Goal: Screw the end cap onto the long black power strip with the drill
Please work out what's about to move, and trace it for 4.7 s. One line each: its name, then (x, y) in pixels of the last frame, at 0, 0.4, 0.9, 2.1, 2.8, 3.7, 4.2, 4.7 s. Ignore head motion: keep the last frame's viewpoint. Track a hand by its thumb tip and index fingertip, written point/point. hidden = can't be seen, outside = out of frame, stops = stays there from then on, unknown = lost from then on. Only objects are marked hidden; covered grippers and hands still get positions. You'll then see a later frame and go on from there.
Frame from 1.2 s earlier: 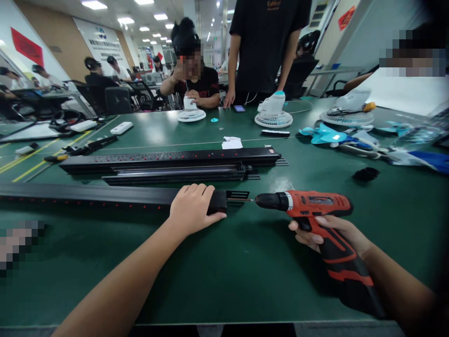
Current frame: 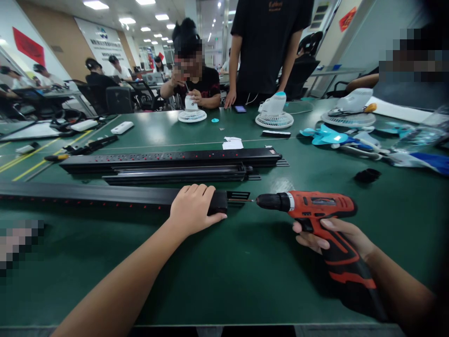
right hand: (320, 221)/(297, 228) (320, 221)/(307, 233) (319, 220)/(302, 230) (319, 220)/(299, 228) (321, 221)/(303, 230) unknown

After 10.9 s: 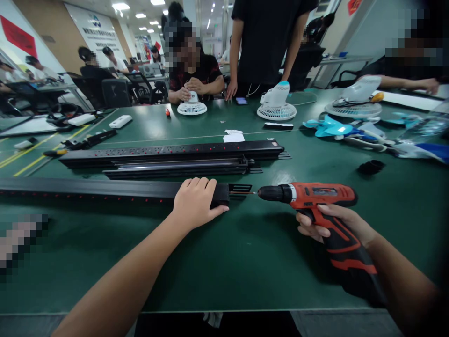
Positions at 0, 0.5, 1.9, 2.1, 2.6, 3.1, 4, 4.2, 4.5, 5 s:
right hand: (316, 206)/(308, 221) (316, 206)/(308, 223) (316, 203)/(308, 222) (316, 204)/(308, 221) (316, 205)/(298, 217) (318, 206)/(302, 219) (319, 209)/(294, 215) (318, 209)/(293, 216) (319, 209)/(298, 218) (318, 209)/(300, 218)

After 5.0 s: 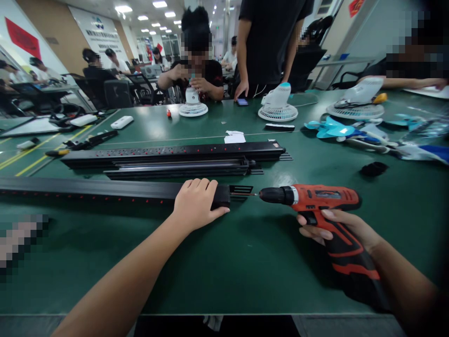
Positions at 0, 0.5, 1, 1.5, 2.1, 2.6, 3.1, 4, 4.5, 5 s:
right hand: (320, 211)/(302, 221) (322, 213)/(307, 219) (323, 213)/(307, 219) (323, 212)/(309, 224) stops

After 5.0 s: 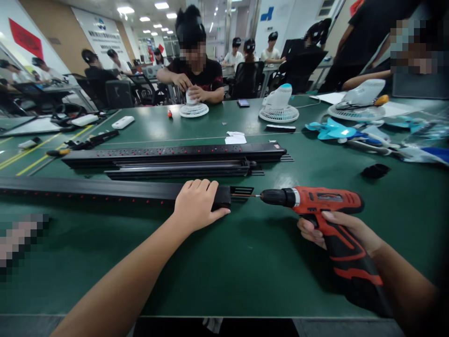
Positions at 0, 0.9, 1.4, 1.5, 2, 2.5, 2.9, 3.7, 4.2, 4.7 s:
long black power strip: (117, 190) (116, 190) (112, 191) (112, 191) (109, 191) (107, 191) stops

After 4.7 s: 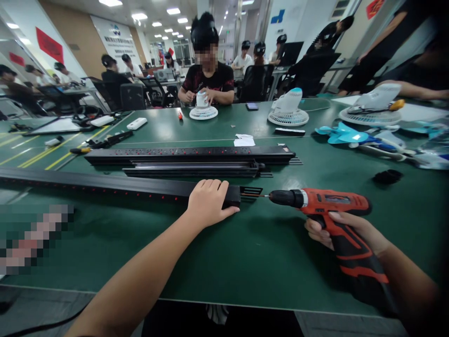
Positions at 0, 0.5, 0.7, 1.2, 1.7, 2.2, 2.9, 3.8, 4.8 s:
red and black cordless drill: (335, 224) (335, 224) (335, 224) (334, 225) (334, 226) (315, 217) stops
long black power strip: (128, 186) (123, 187) (121, 187) (120, 187) (120, 187) (111, 186) (117, 184) stops
left hand: (238, 208)/(227, 188) (235, 208)/(227, 182) (230, 207)/(226, 183) (226, 207)/(224, 185) (223, 206)/(222, 186) (212, 201)/(212, 183) (216, 200)/(212, 181) (216, 200)/(212, 181) (219, 201)/(211, 183)
right hand: (329, 216)/(320, 222) (329, 215)/(318, 224) (327, 213)/(318, 224) (327, 212)/(315, 216) (327, 214)/(310, 214) (308, 204)/(298, 210) (307, 208)/(295, 211) stops

